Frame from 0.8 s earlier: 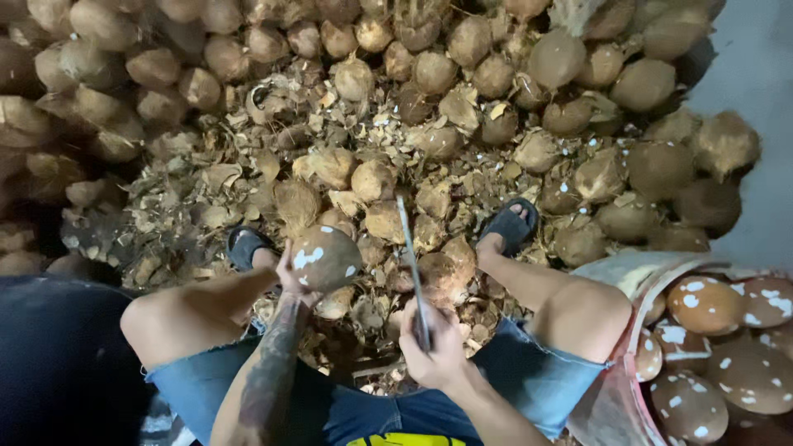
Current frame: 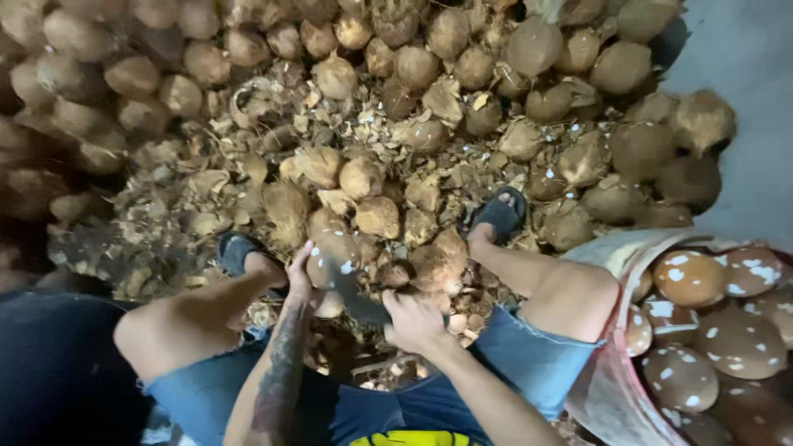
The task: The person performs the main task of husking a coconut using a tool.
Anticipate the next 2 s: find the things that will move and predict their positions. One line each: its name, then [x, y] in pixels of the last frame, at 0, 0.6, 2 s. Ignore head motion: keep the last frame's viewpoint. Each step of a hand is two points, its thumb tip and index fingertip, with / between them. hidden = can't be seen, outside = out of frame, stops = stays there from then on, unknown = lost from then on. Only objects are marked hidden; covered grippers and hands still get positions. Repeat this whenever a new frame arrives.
metal cleaver knife: [359, 304] [402, 326] [408, 280]
left hand: [311, 244]/[321, 245] [296, 247]/[324, 238] [282, 246]/[314, 240]

